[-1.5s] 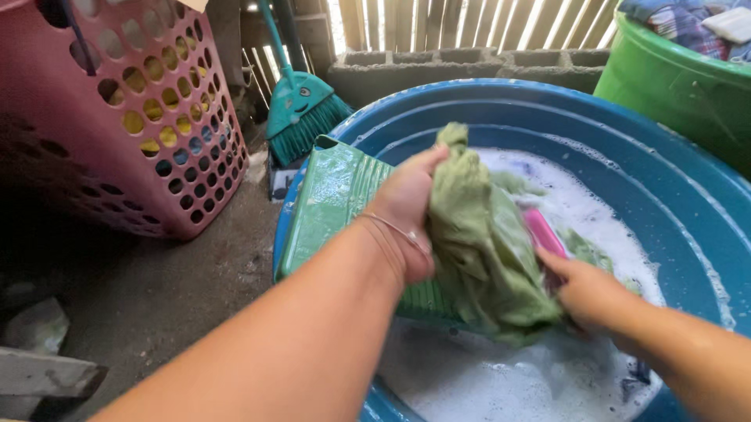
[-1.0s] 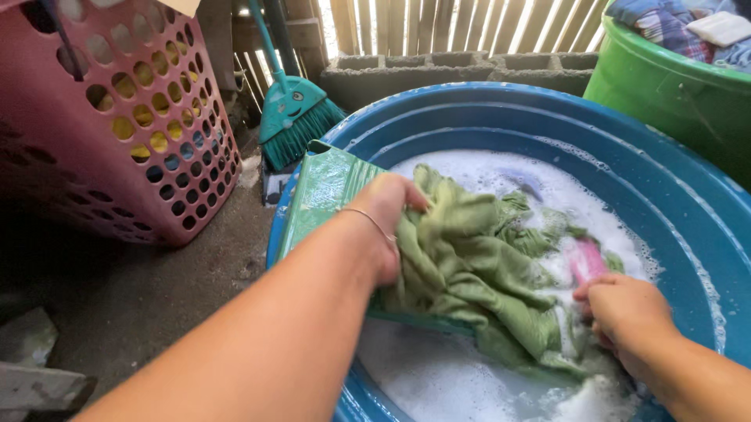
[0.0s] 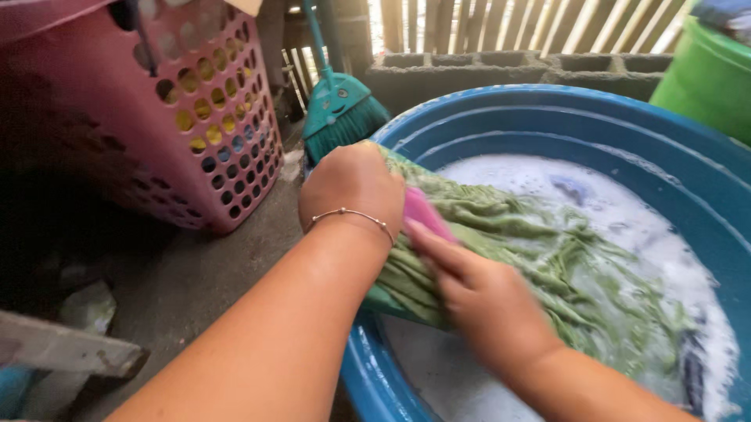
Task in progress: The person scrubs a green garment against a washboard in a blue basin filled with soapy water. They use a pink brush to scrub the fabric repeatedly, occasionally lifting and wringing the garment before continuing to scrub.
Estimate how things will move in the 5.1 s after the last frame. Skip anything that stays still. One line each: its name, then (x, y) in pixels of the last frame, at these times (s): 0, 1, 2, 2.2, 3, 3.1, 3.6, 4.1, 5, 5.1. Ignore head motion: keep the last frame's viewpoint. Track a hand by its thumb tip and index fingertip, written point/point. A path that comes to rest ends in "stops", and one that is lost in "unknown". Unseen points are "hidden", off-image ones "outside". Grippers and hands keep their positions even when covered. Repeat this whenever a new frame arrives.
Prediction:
green garment: (516, 252) (523, 248) (487, 263) (513, 249) (567, 293) (572, 300) (503, 286) (460, 267) (458, 261) (456, 271)
pink scrub brush: (427, 220) (480, 226) (594, 281) (463, 221) (669, 292) (665, 292) (661, 222) (591, 256) (452, 247) (556, 274)
left hand: (390, 171)/(375, 170) (380, 186)/(357, 173) (367, 178)/(349, 179) (371, 182)/(353, 185) (526, 285)/(533, 247) (558, 298)/(550, 271) (463, 163)/(454, 171) (375, 152)/(349, 158) (374, 164)/(346, 187) (372, 164)/(345, 188)
right hand: (446, 268)/(436, 242) (489, 271)/(479, 242) (575, 284)/(567, 265) (475, 268)/(465, 241) (608, 334)/(614, 314) (614, 332)/(623, 321) (640, 265)/(627, 248) (575, 282)/(571, 258) (474, 308)/(461, 270) (541, 298)/(535, 273)

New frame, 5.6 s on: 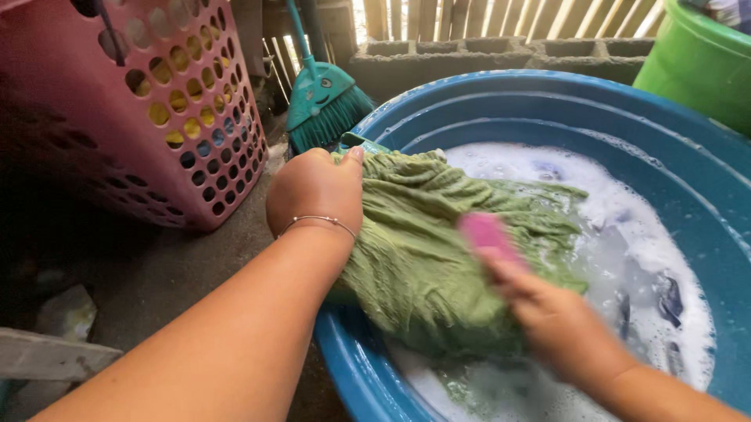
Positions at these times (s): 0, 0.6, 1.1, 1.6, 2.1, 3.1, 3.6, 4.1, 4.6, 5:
green garment: (446, 252) (440, 250) (524, 267) (507, 254) (467, 251) (457, 264) (469, 262) (457, 259) (524, 268) (454, 239)
pink scrub brush: (492, 243) (490, 201) (614, 267) (659, 242) (613, 243) (560, 247) (572, 247) (540, 251) (588, 242) (607, 267)
left hand: (354, 151)/(330, 179) (351, 147)/(333, 175) (478, 212)/(496, 218) (433, 144)/(429, 149) (369, 149)/(337, 155) (367, 185)/(348, 171) (363, 185)/(338, 166) (370, 188)/(339, 172) (480, 251)/(462, 227) (346, 149)/(330, 106)
right hand: (506, 298)/(484, 258) (489, 242)/(477, 212) (588, 302)/(600, 275) (637, 279)/(651, 244) (591, 276)/(589, 253) (542, 273)/(531, 254) (557, 263)/(551, 250) (531, 286)/(521, 264) (581, 286)/(571, 256) (597, 296)/(605, 265)

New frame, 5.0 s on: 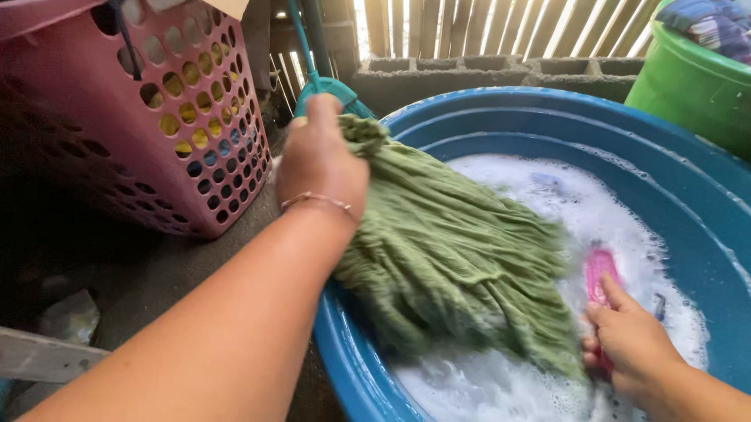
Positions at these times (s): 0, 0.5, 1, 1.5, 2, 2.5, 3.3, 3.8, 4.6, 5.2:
green garment: (452, 246) (448, 238) (457, 246) (468, 242) (462, 256) (466, 252) (466, 260) (463, 258) (694, 271) (592, 238)
pink scrub brush: (602, 279) (419, 223) (407, 237) (415, 233) (615, 287) (431, 240) (580, 281) (534, 259) (624, 325) (748, 415)
left hand: (351, 159)/(337, 118) (362, 185)/(322, 158) (370, 191)/(330, 165) (375, 189)/(332, 160) (378, 205)/(334, 161) (384, 204)/(345, 167) (385, 202)/(351, 175) (403, 215)/(367, 173) (739, 177)/(750, 220) (517, 150)/(555, 170)
right hand: (592, 307)/(600, 277) (436, 280)/(426, 256) (447, 285)/(439, 259) (439, 291)/(428, 257) (608, 326)/(595, 295) (446, 291)/(434, 259) (565, 295)/(561, 271) (523, 297)/(514, 264) (659, 281)/(621, 271) (726, 234)/(643, 214)

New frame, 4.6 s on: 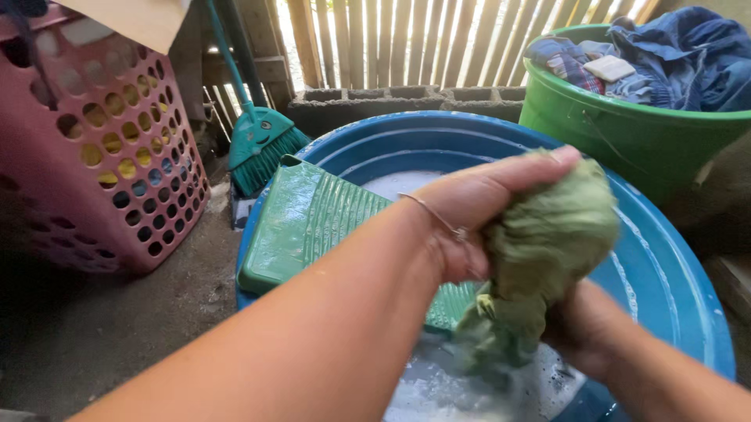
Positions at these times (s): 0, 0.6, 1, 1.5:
green garment: (542, 240) (461, 221) (504, 235) (518, 229)
pink scrub brush: (502, 292) (577, 340) stops
left hand: (543, 164)/(559, 195) (400, 157)/(434, 172) (481, 160)/(515, 197) (502, 175)/(504, 179)
right hand: (527, 254)/(506, 252) (536, 204)/(489, 197) (536, 194)/(496, 191) (548, 202)/(505, 210)

